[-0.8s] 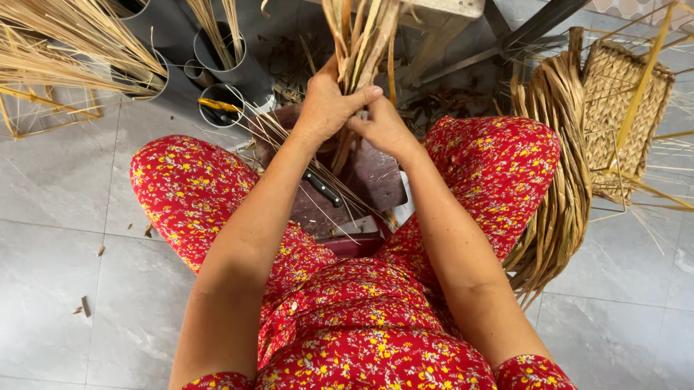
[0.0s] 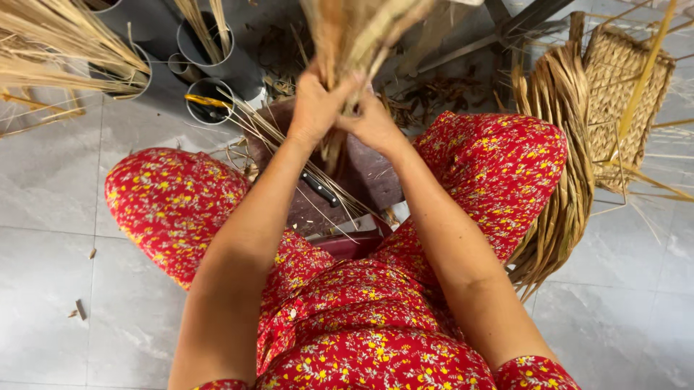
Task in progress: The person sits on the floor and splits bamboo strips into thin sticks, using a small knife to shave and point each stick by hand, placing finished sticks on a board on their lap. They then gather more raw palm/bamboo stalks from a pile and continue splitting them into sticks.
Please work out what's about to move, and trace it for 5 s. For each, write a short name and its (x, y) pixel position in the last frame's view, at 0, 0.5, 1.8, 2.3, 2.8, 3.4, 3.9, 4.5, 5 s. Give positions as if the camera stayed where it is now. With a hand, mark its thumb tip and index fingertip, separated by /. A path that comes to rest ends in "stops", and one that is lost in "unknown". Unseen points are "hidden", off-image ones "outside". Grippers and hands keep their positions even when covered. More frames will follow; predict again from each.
bundle of dried flat stalks: (345, 43) (221, 27) (147, 66) (156, 104) (163, 100) outside outside outside outside
loose pale dried stalk: hidden hidden (341, 71) (341, 61) (300, 77) (333, 61) outside hidden hidden
left hand: (367, 73)/(354, 45) outside (135, 12)/(143, 17) (120, 64)/(119, 60) (125, 61)/(115, 50) (162, 5)/outside (268, 1)/outside outside (312, 0)/outside
right hand: (322, 108)/(330, 73) (398, 48)/(399, 57) (353, 73)/(351, 73) (344, 58)/(346, 58) (320, 71)/(297, 67) (346, 59)/(352, 62) outside outside outside

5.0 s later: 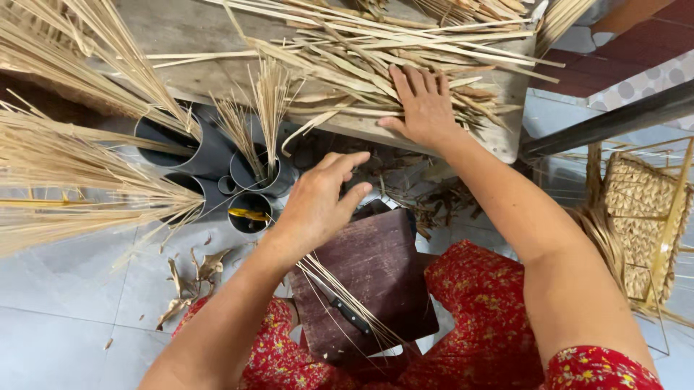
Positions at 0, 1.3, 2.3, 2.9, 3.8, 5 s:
bundle of dried flat stalks: (385, 74) (399, 38) hidden hidden hidden hidden
small black-handled knife: (339, 305) (339, 305) (339, 305) (339, 305) (346, 292) (537, 310)
left hand: (369, 189)/(367, 155) (371, 221)/(375, 186) (255, 347)/(262, 332) (256, 350)/(265, 348) (155, 386)/(164, 384) (330, 299)/(329, 300)
right hand: (383, 114)/(398, 62) (369, 36)/(370, 12) (492, 264)/(478, 239) (449, 281)/(442, 259) (357, 314)/(362, 295) (541, 326)/(525, 296)

